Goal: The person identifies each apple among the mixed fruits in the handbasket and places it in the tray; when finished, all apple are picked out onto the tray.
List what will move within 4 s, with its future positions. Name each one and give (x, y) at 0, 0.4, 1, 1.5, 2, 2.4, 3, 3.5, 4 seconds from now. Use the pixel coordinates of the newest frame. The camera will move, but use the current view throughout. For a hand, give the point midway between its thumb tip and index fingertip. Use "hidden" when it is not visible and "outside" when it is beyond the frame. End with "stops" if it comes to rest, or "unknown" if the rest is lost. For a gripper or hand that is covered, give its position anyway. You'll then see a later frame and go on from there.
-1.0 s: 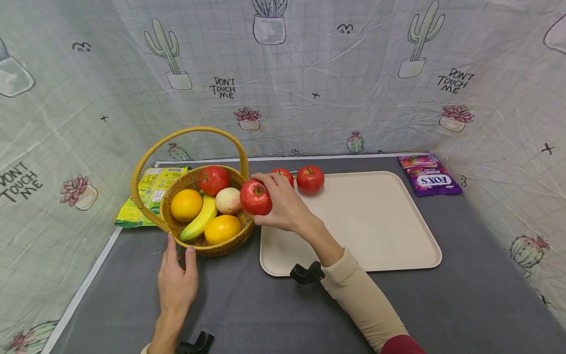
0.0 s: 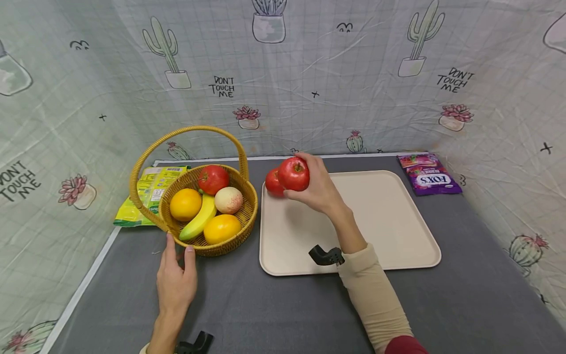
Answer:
red apple: (294, 174) (311, 169) (331, 165) (339, 168) (341, 172) (341, 176) stops
right hand: (288, 173) (307, 167) (327, 162) (335, 164) (338, 169) (338, 174) (339, 176) (343, 175) (345, 171)

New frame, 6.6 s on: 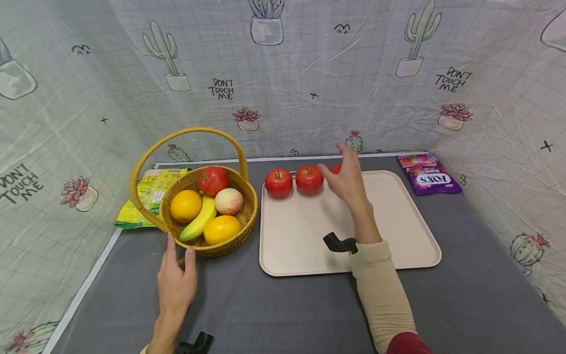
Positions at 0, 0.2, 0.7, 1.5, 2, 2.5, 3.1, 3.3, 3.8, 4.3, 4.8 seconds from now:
right hand: (327, 154) (321, 154) (299, 145) (255, 155) (231, 170) (214, 177) (203, 179) (202, 179) (204, 185) (208, 189) (211, 185)

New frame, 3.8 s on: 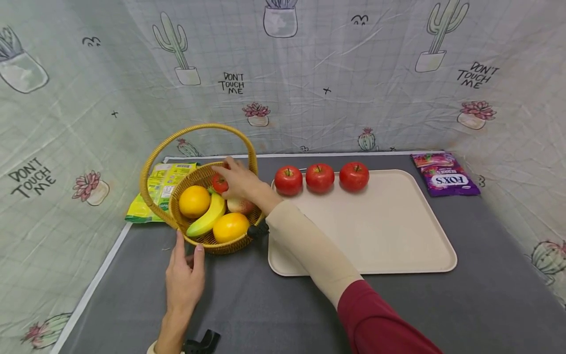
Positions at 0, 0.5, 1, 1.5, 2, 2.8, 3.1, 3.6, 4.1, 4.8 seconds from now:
red apple: (221, 182) (224, 181) (224, 183) (221, 179) (214, 182) (222, 192) (230, 196) (252, 203) (276, 199) (311, 173)
right hand: (213, 181) (217, 185) (220, 182) (217, 178) (210, 183) (216, 194) (225, 197) (248, 204) (271, 199) (308, 172)

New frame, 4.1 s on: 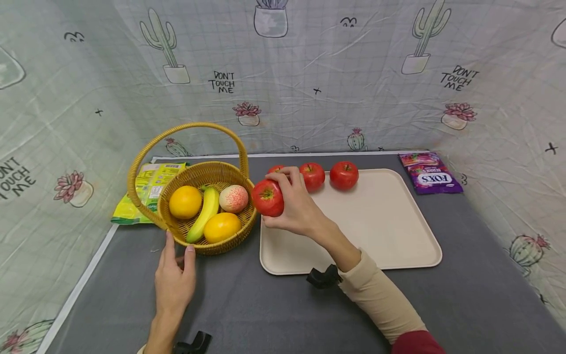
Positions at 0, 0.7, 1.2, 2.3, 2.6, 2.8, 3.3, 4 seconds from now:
red apple: (268, 198) (303, 172) (339, 157) (378, 165) (379, 170) stops
right hand: (263, 198) (299, 171) (336, 155) (377, 160) (378, 166) stops

